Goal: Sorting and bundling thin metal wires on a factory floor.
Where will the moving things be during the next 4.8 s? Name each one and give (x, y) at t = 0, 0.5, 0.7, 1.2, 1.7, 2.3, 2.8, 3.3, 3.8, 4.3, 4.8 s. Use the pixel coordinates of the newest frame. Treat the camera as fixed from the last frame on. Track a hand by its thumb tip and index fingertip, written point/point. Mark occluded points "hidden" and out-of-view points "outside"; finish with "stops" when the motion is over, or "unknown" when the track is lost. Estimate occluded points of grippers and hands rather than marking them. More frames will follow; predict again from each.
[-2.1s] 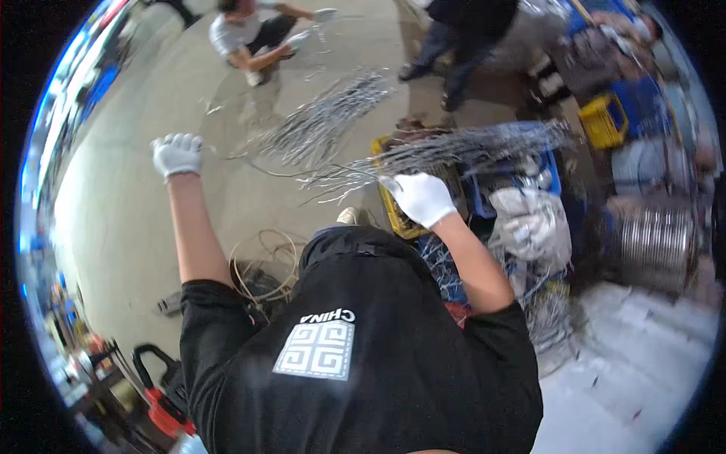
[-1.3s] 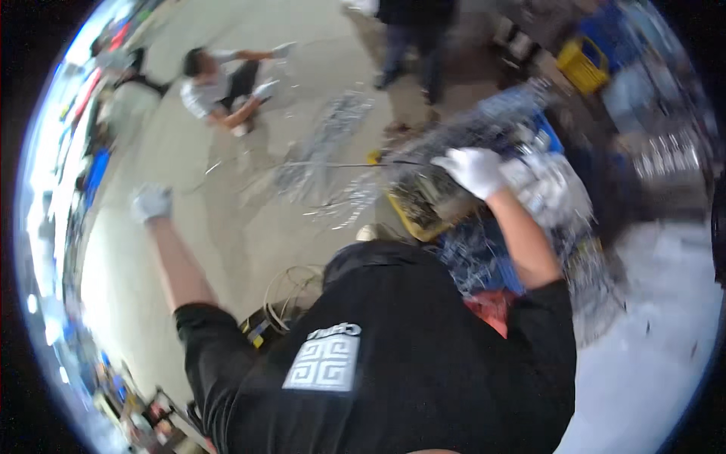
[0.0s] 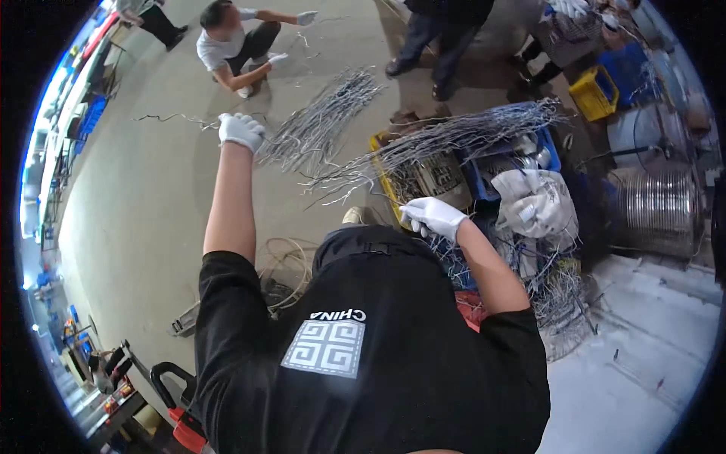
long wavy silver wire: (312, 170) (313, 172) (318, 178) (346, 187) (344, 201) (311, 206) (361, 239) (391, 212) (408, 169) (439, 143) (457, 135)
left hand: (226, 105)/(236, 120) (207, 123)/(223, 129) (215, 111)/(221, 122) (230, 141)/(217, 147) (180, 153)/(173, 160) (189, 202)/(181, 204) (150, 226)/(145, 226) (216, 207)/(200, 216) (299, 185)/(284, 192) (389, 169)/(374, 180) (418, 153)/(408, 164)
right hand: (407, 208)/(409, 225) (419, 218)/(433, 225) (428, 222)/(442, 233) (474, 242)/(490, 252) (488, 232)/(502, 241) (509, 210)/(523, 216) (521, 215)/(531, 220) (535, 223)/(541, 227) (507, 187)/(509, 191) (408, 300)/(402, 311) (394, 293)/(386, 304)

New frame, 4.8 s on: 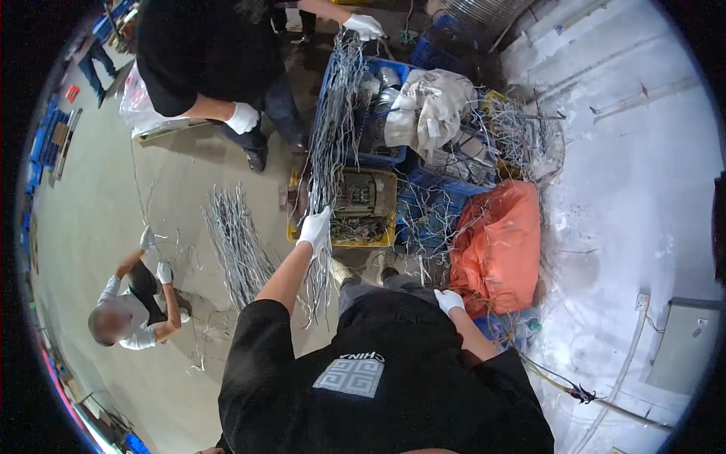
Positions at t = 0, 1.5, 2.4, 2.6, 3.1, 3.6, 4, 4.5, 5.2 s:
silver wire with kinked middle: hidden hidden (445, 186) (423, 187) (420, 202) (452, 217) (462, 237) (422, 251) (312, 304)
left hand: (326, 208)/(330, 222) (307, 251)/(309, 257) (347, 308)/(349, 316) (373, 318)/(374, 324) (376, 323)/(377, 328) (375, 284)/(372, 288) (386, 259)/(385, 264) (367, 246)/(372, 238) (227, 355)/(227, 349)
right hand: (437, 291)/(441, 299) (429, 292)/(435, 302) (436, 232)/(443, 244) (438, 217)/(444, 230) (415, 217)/(416, 225) (464, 235)/(462, 242) (509, 280)/(507, 287) (500, 298)/(496, 306) (424, 241)/(405, 229)

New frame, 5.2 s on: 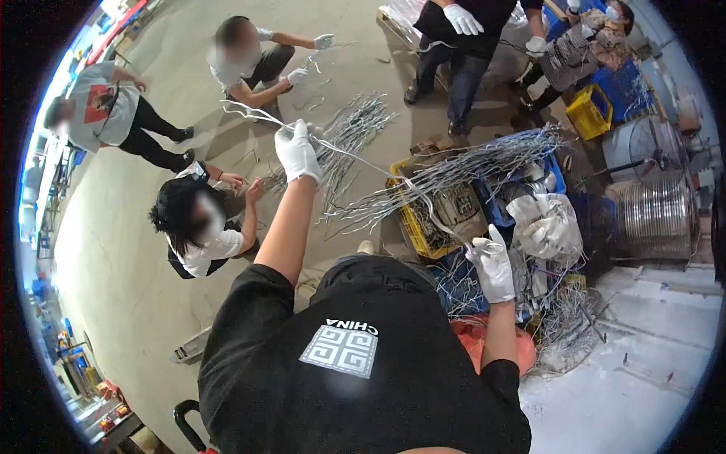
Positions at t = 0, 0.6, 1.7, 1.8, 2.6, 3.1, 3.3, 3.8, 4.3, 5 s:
silver wire with kinked middle: (397, 179) (371, 199) (364, 186) (361, 190) (370, 210) (386, 224) (388, 213) (399, 188) (408, 192) (400, 204)
left hand: (301, 123)/(305, 123) (311, 136)/(297, 144) (288, 155)/(292, 154) (290, 158)/(293, 157) (329, 171)/(335, 169) (339, 172)/(344, 172) (354, 170)/(358, 170) (406, 183)/(405, 176) (410, 184)/(414, 176) (384, 166)/(379, 163)
right hand: (493, 248)/(489, 231) (486, 251)/(478, 257) (532, 240)/(528, 233) (525, 243)/(521, 237) (575, 251)/(574, 246) (616, 322)/(616, 333) (613, 330)/(612, 347) (412, 211)/(411, 204) (421, 210)/(415, 227) (421, 236)/(419, 234)

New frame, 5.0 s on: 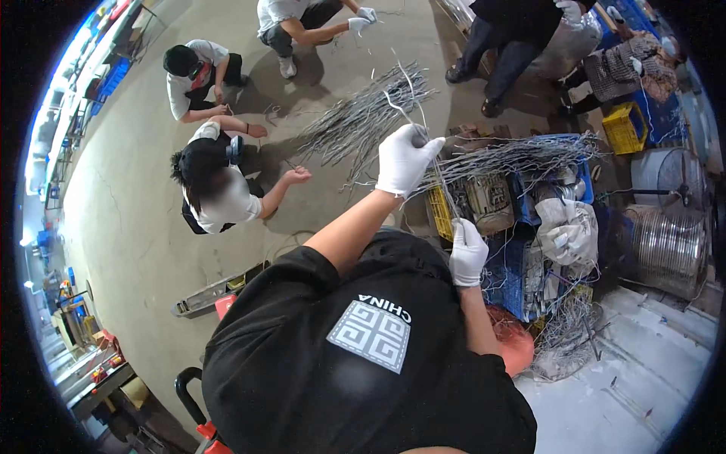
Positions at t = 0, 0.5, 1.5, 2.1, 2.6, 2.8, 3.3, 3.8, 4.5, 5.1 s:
silver wire with kinked middle: (442, 187) (446, 189) (443, 192) (446, 188) (438, 199) (443, 196) (449, 196) (450, 195) (462, 192) (468, 181)
left hand: (434, 145)/(427, 141) (434, 144)/(432, 142) (447, 163)/(446, 162) (450, 151)/(451, 145) (447, 144)/(454, 143) (461, 152)/(464, 151) (456, 156)/(465, 151) (468, 155)/(478, 149) (465, 164)/(470, 167) (468, 143)/(476, 150)
right hand: (458, 224)/(455, 221) (458, 228)/(455, 227) (440, 212)/(442, 199) (444, 212)/(448, 202) (443, 226)/(440, 218) (442, 223)/(435, 217) (445, 219)/(439, 213) (446, 222)/(435, 222) (462, 216)/(454, 215) (471, 200)/(471, 204)

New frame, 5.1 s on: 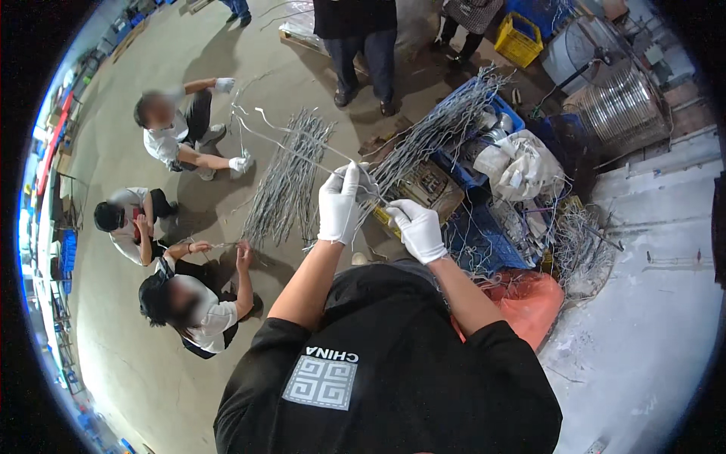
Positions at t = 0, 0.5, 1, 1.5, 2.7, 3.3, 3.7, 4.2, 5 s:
silver wire with kinked middle: (377, 197) (385, 186) (453, 244) (459, 216) (475, 16) (522, 74) (458, 43) (384, 77) (427, 104)
left hand: (352, 168)/(365, 168) (347, 165)/(363, 168) (258, 122)/(279, 116) (382, 69)/(405, 93) (319, 106)/(327, 117) (453, 129)/(472, 145) (434, 90)/(430, 75) (382, 115)/(394, 103) (436, 174)/(428, 179)
right hand: (392, 211)/(396, 213) (404, 199)/(401, 205) (497, 99)/(485, 115) (539, 43)/(534, 51) (507, 190)/(488, 194) (563, 61)/(555, 85) (454, 93)/(441, 128) (410, 126)/(399, 160) (473, 134)/(479, 165)

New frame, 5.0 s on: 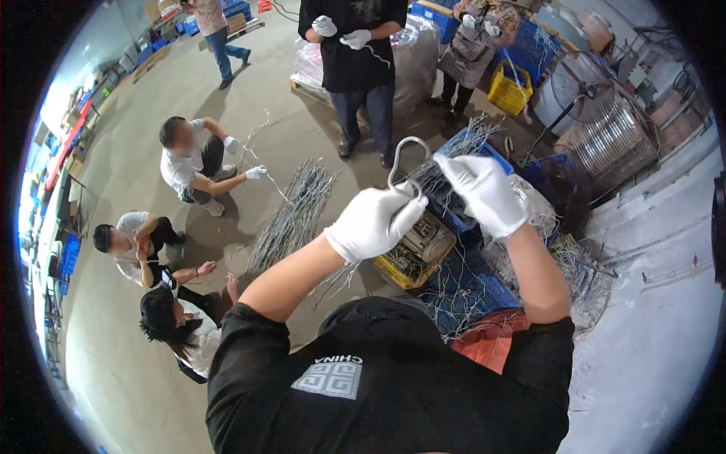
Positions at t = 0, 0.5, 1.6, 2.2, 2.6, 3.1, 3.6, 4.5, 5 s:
silver wire with kinked middle: (403, 148) (399, 149) (423, 231) (448, 285) (436, 299) (431, 298) (411, 281) (424, 253) (414, 249)
left hand: (411, 203)/(406, 208) (434, 220)/(412, 227) (382, 260)/(375, 287) (408, 307)/(394, 325) (398, 330)/(383, 341) (375, 347)/(359, 362) (340, 328)/(323, 342) (331, 308)/(315, 317) (302, 304)/(290, 309)
right hand: (438, 169)/(447, 194) (437, 150)/(453, 176) (492, 193)/(503, 197) (508, 253)/(524, 255) (492, 267)/(508, 263) (476, 263)/(487, 254) (455, 249)/(464, 244) (500, 210)/(507, 210) (539, 196)/(549, 198)

